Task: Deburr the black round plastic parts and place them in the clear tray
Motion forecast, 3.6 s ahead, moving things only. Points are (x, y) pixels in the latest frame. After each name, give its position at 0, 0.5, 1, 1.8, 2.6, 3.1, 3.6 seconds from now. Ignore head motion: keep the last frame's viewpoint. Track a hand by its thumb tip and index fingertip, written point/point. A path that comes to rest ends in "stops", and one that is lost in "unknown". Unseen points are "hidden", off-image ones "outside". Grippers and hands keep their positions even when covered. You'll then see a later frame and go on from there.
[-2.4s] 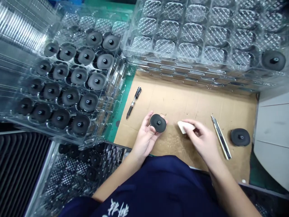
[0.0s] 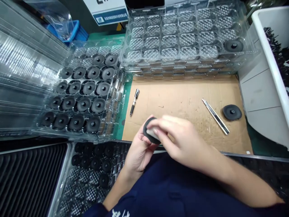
black round plastic part: (152, 131) (154, 135) (156, 140) hidden (153, 135) (163, 140) hidden
small white wedge sponge: (152, 132) (160, 124) (167, 118) hidden (180, 132) (164, 129) hidden
right hand: (154, 136)/(145, 134) (159, 141)/(147, 141) (169, 120)/(163, 115) (154, 141)/(145, 134) (181, 129)/(176, 126) (167, 132)/(156, 132) (167, 125)/(156, 124)

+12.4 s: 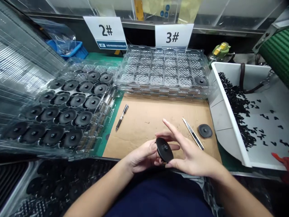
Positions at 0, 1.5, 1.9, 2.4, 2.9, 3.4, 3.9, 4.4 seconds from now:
black round plastic part: (164, 150) (147, 135) (146, 137) (145, 138) (145, 138) (146, 137) stops
silver utility knife: (193, 134) (166, 147) (165, 149) (165, 151) (164, 150) (162, 154) (164, 150) (164, 157)
left hand: (158, 145)/(173, 141) (140, 144)/(147, 126) (139, 146)/(146, 128) (137, 146)/(146, 128) (139, 149)/(146, 128) (139, 146)/(147, 127) (141, 146)/(148, 128) (141, 145)/(149, 127)
right hand: (168, 167)/(164, 123) (165, 152)/(166, 144) (163, 153)/(164, 145) (162, 157)/(164, 149) (162, 155)/(163, 147) (160, 157)/(162, 149) (162, 154)/(164, 146) (161, 160)/(163, 151)

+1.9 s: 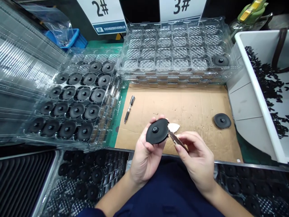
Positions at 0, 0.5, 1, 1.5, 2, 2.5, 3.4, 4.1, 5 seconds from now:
black round plastic part: (157, 131) (156, 131) (157, 132) (157, 131) (159, 131) (159, 130) (168, 137) (160, 131) (157, 131)
silver utility knife: (179, 142) (178, 145) (177, 144) (175, 147) (177, 143) (177, 150) (203, 145) (199, 124) (201, 131)
left hand: (151, 142)/(156, 120) (148, 141)/(156, 120) (151, 145)/(156, 121) (150, 141)/(157, 120) (152, 142)/(158, 120) (153, 140)/(159, 120) (164, 152)/(164, 122) (168, 142)/(155, 121) (149, 129)/(155, 121)
right hand: (177, 147)/(177, 139) (176, 151)/(177, 143) (175, 149)/(177, 141) (173, 151)/(175, 143) (175, 148)/(178, 140) (175, 154)/(176, 146) (181, 144)/(185, 141) (193, 127)/(194, 119) (168, 132)/(164, 140)

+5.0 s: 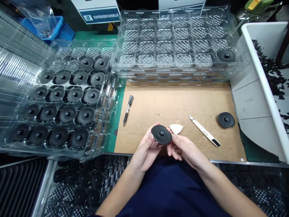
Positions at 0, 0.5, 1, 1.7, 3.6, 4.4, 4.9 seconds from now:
black round plastic part: (161, 134) (148, 118) (151, 116) (151, 117) (166, 157) (159, 131) (164, 140)
small white wedge sponge: (176, 128) (168, 132) (159, 113) (154, 125) hidden (161, 144) (174, 135)
left hand: (152, 133)/(158, 123) (144, 120)/(143, 114) (150, 120)/(146, 114) (150, 119)/(146, 113) (165, 146)/(168, 134) (161, 139)/(158, 123) (158, 144)/(158, 126)
right hand: (173, 135)/(168, 144) (171, 134)/(166, 130) (159, 118)/(153, 117) (158, 119)/(153, 118) (173, 143)/(157, 141) (166, 143)/(155, 137) (179, 141)/(168, 135)

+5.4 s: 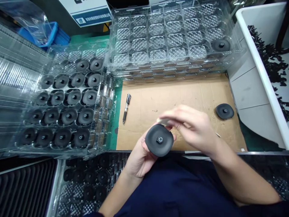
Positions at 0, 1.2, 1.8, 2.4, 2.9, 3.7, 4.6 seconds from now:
black round plastic part: (159, 140) (158, 149) (156, 138) (153, 140) (155, 143) (157, 147) (150, 137)
small white wedge sponge: (163, 122) hidden (158, 124) (164, 143) (166, 137) (170, 128) (148, 154)
left hand: (151, 141)/(160, 126) (149, 143)/(159, 132) (145, 140)/(151, 122) (153, 145)/(152, 125) unknown
right hand: (174, 125)/(161, 124) (163, 140)/(146, 140) (170, 136)/(161, 121) (169, 150)/(157, 143) (170, 138)/(155, 141) (173, 136)/(159, 132) (154, 155)/(142, 147)

